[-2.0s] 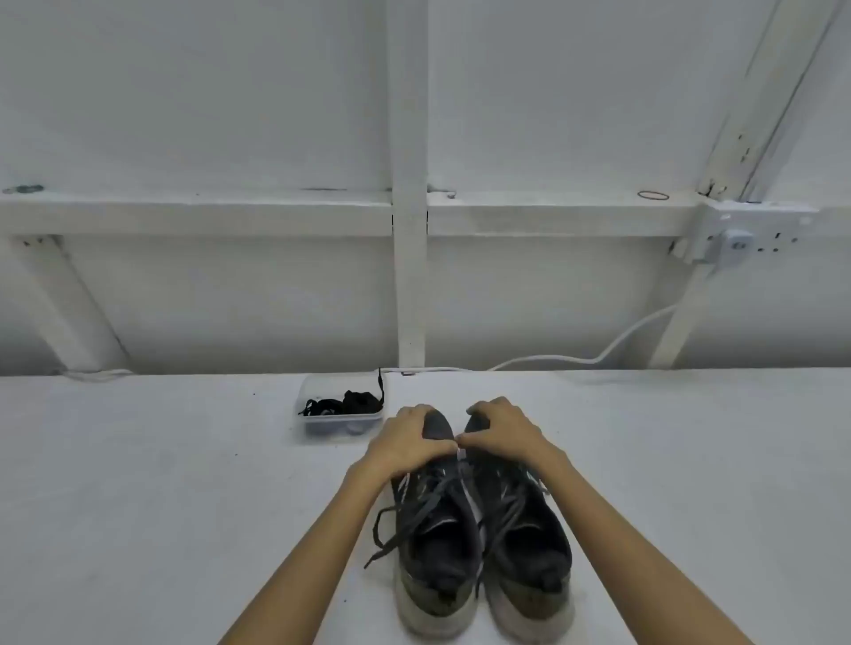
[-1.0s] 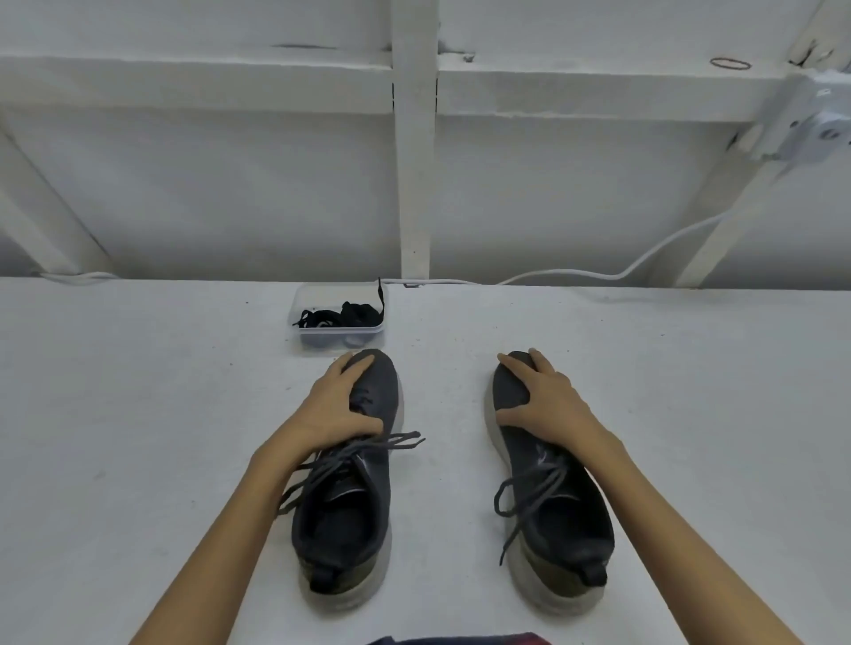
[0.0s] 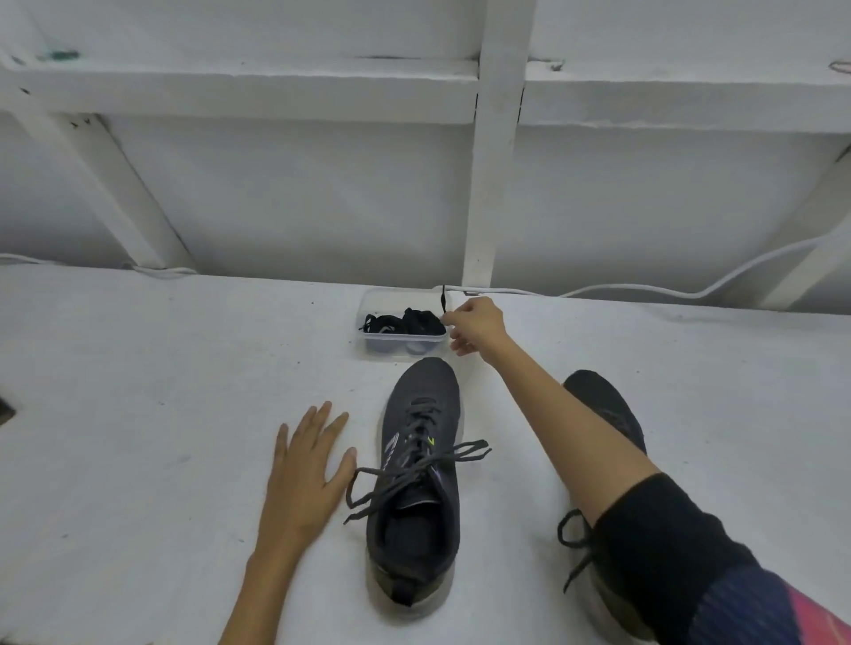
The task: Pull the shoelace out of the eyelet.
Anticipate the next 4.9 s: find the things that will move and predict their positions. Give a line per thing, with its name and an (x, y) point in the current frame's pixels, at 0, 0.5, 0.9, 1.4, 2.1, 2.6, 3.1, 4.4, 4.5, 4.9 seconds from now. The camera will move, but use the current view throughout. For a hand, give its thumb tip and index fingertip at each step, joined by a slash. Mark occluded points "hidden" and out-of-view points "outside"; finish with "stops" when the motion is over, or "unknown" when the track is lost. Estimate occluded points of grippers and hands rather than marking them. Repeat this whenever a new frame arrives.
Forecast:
dark gray sneaker: (416, 485) (416, 485) (416, 485) (416, 485) (419, 481) (365, 421) (370, 419) (419, 425) stops
dark gray sneaker: (605, 465) (605, 465) (605, 465) (605, 465) (637, 503) (578, 443) (569, 437) (565, 439) (567, 438) (573, 439)
clear plastic tub of black laces: (403, 322) (577, 337) (657, 356) (677, 353) (693, 356) stops
dark gray shoelace: (574, 539) (574, 539) (574, 539) (574, 539) (574, 539) (574, 539) (574, 539) (595, 390) (602, 391) (585, 411)
left hand: (351, 448)/(348, 412) (354, 446)/(344, 416) (353, 446)/(344, 417) (354, 450)/(345, 418) (383, 501)/(404, 435) (326, 433)/(349, 380) (334, 409)/(340, 361) (547, 443)/(539, 394) (548, 443)/(539, 394) (546, 417)/(544, 393)
right hand: (444, 322)/(453, 323) (628, 344)/(630, 345) (707, 339)/(736, 322) (687, 379)/(693, 369) (629, 531)/(620, 442) (571, 461)/(566, 392) (564, 455)/(560, 386) (640, 360)/(636, 354) (675, 360)/(675, 351) (556, 431)/(566, 413)

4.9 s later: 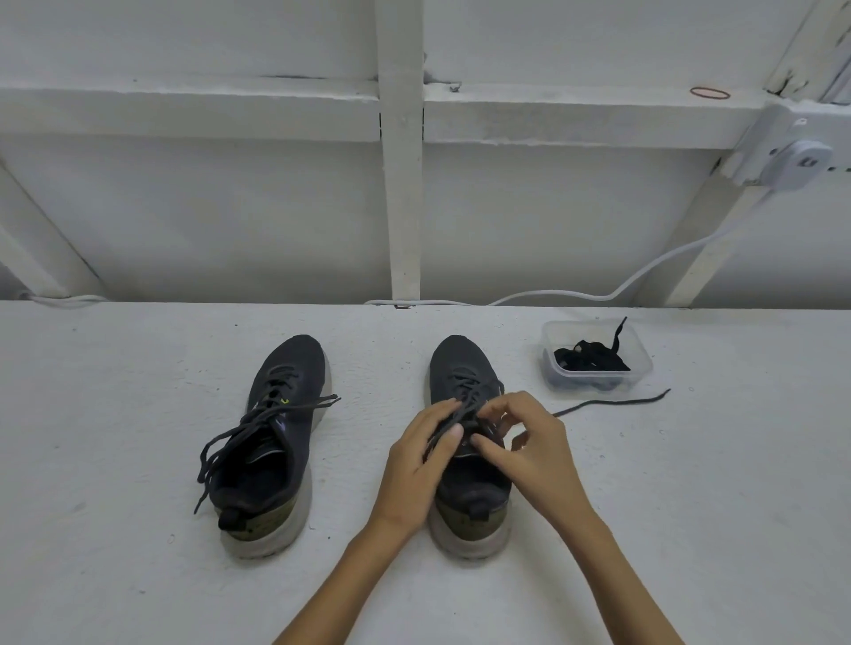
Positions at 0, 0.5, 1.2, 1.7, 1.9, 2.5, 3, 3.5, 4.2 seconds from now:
dark gray shoelace: (481, 416) (476, 404) (477, 412) (391, 371) (394, 388) (516, 409) (497, 409) (474, 401) (505, 393)
left hand: (460, 425)/(462, 401) (451, 427)/(458, 399) (460, 398)/(468, 399) (296, 312)/(310, 302) (333, 335)/(326, 309) (458, 432)/(456, 407) (462, 428)/(451, 388) (466, 429)/(457, 389) (460, 433)/(451, 393)
right hand: (472, 438)/(478, 419) (485, 422)/(480, 415) (483, 428)/(485, 416) (484, 425)/(484, 415) (484, 425)/(477, 413) (579, 384)/(571, 377) (488, 419)/(481, 420) (487, 412)/(487, 427) (528, 373)/(526, 387)

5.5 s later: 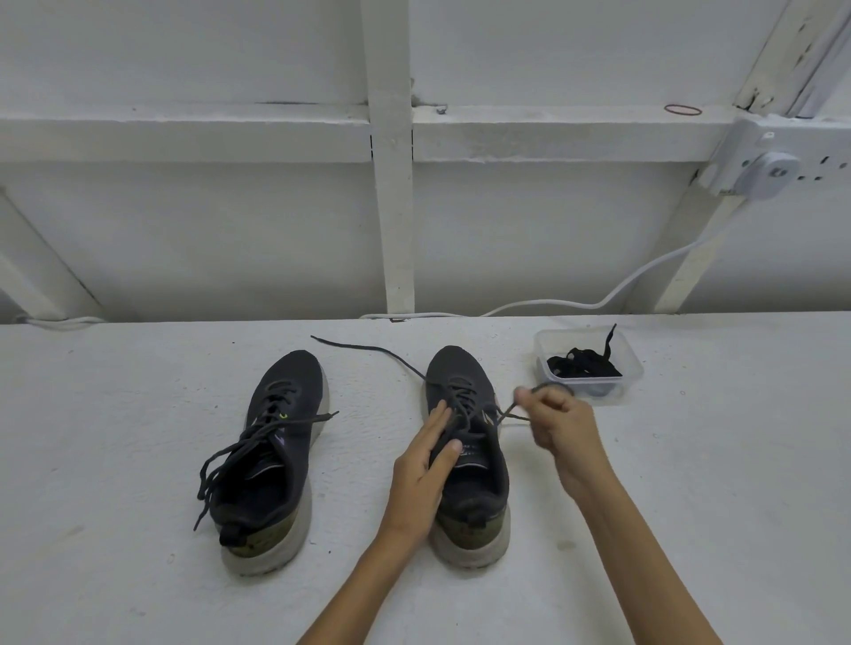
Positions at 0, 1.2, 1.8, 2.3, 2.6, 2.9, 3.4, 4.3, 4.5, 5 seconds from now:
dark gray shoelace: (501, 411) (468, 406) (463, 405) (457, 404) (455, 402) (463, 406) stops
left hand: (455, 442)/(447, 402) (445, 429)/(455, 420) (444, 394)/(443, 403) (429, 380)/(428, 401) (428, 387)/(422, 410) (454, 409)/(448, 433) (448, 406)/(442, 427) (429, 386)/(429, 403) (439, 398)/(438, 407) (452, 417)/(452, 427)
right hand: (515, 391)/(527, 410) (491, 417)/(482, 403) (472, 426)/(478, 397) (471, 430)/(476, 399) (471, 429)/(476, 399) (472, 429)/(472, 401) (474, 428)/(472, 401) (469, 426)/(475, 404) (476, 429)/(472, 400) (476, 431)/(473, 401)

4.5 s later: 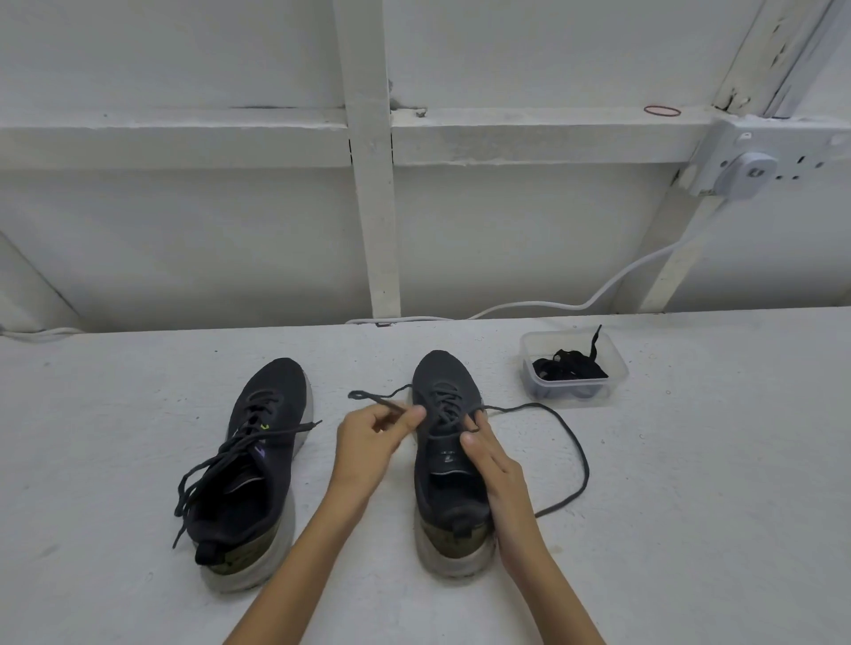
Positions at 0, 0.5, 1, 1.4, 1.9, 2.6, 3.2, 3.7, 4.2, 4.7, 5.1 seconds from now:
dark gray shoelace: (443, 418) (443, 417) (439, 414) (452, 414) (456, 407) (456, 413) (471, 402) (488, 401) (489, 402) (494, 403) (499, 405)
left hand: (422, 405)/(421, 414) (435, 424)/(436, 434) (400, 409)/(409, 437) (452, 435)/(436, 405) (447, 441)/(434, 404) (447, 441)/(432, 407) (443, 444)/(432, 407) stops
right hand: (459, 436)/(455, 406) (459, 438)/(457, 407) (458, 439)/(457, 409) (462, 428)/(460, 428) (463, 401)/(464, 408) (462, 424)/(464, 432) (482, 394)/(488, 408) (518, 367)/(516, 379) (528, 361)/(530, 380) (518, 375)/(517, 386) (497, 386)/(490, 407)

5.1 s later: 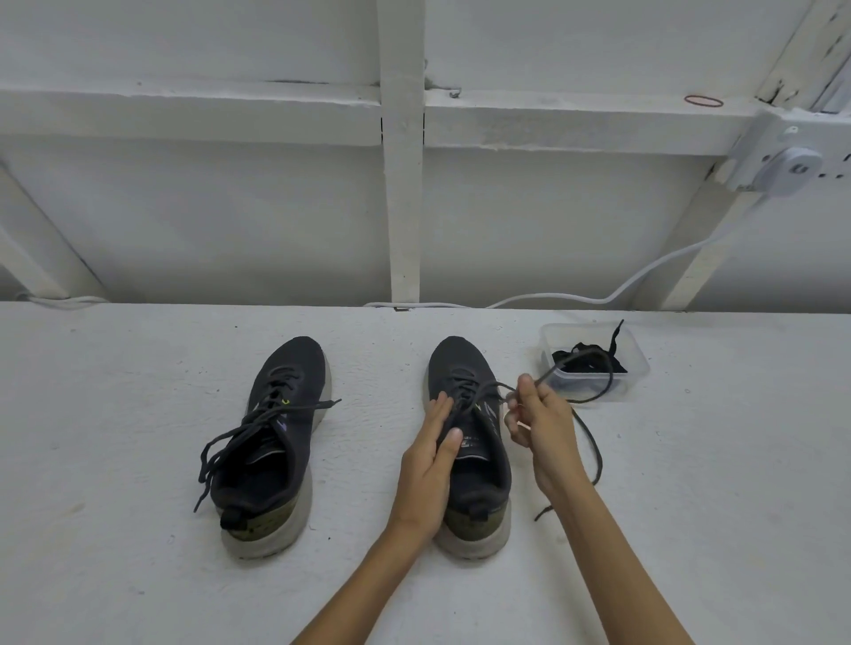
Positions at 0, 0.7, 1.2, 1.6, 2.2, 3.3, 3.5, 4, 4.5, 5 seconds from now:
dark gray shoelace: (519, 394) (512, 394) (506, 397) (506, 399) (496, 406) (455, 399) (441, 390) (433, 374) (471, 395) (470, 391)
left hand: (459, 429)/(449, 392) (455, 402)/(458, 406) (453, 395)/(450, 403) (448, 382)/(445, 392) (459, 399)/(459, 407) (413, 355)/(413, 375) (394, 339)/(399, 361) (364, 339)/(373, 359) (472, 407)/(458, 385) (470, 415)/(467, 383)
right hand: (518, 374)/(510, 395) (477, 407)/(482, 384) (478, 412)/(482, 383) (477, 415)/(478, 386) (473, 416)/(468, 398) (475, 412)/(479, 387) (477, 412)/(486, 385) (477, 415)/(488, 389) (480, 403)/(476, 401) (481, 373)/(485, 380)

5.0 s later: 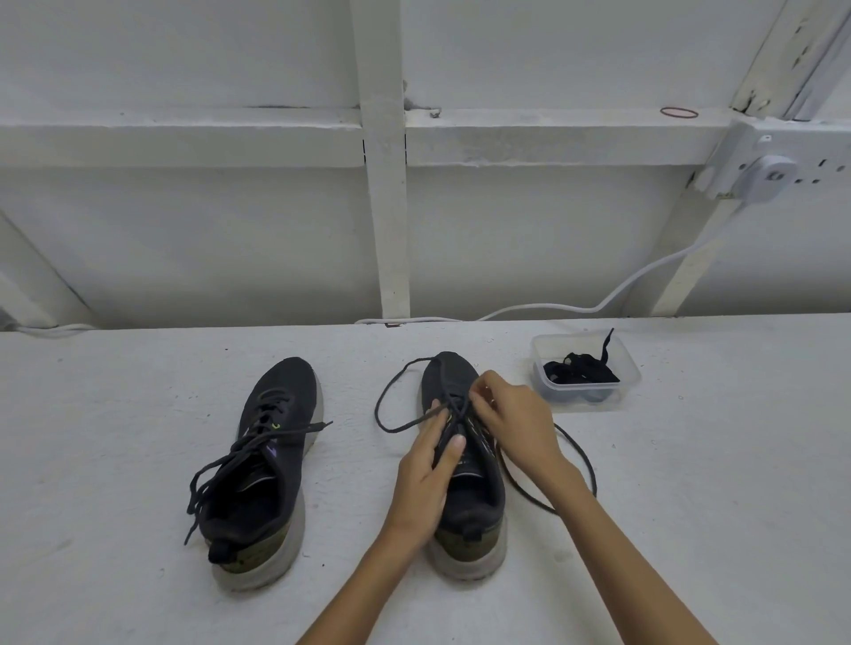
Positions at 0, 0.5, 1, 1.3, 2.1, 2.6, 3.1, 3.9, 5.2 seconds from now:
dark gray shoelace: (463, 407) (466, 404) (469, 398) (480, 396) (481, 401) (494, 402) (507, 396) (500, 405) (497, 406)
left hand: (462, 433)/(457, 400) (461, 432)/(451, 397) (459, 433)/(441, 399) (459, 433)/(442, 399) (457, 431)/(444, 399) (457, 431)/(444, 397) (454, 431)/(441, 400) (450, 413)/(449, 416) (430, 386)/(428, 397)
right hand: (472, 388)/(477, 395) (482, 384)/(480, 393) (492, 379)/(491, 390) (498, 377)/(501, 383) (485, 401)/(489, 410) (512, 369)/(515, 386) (534, 357)/(537, 378) (467, 423)/(475, 397) (464, 426)/(472, 401)

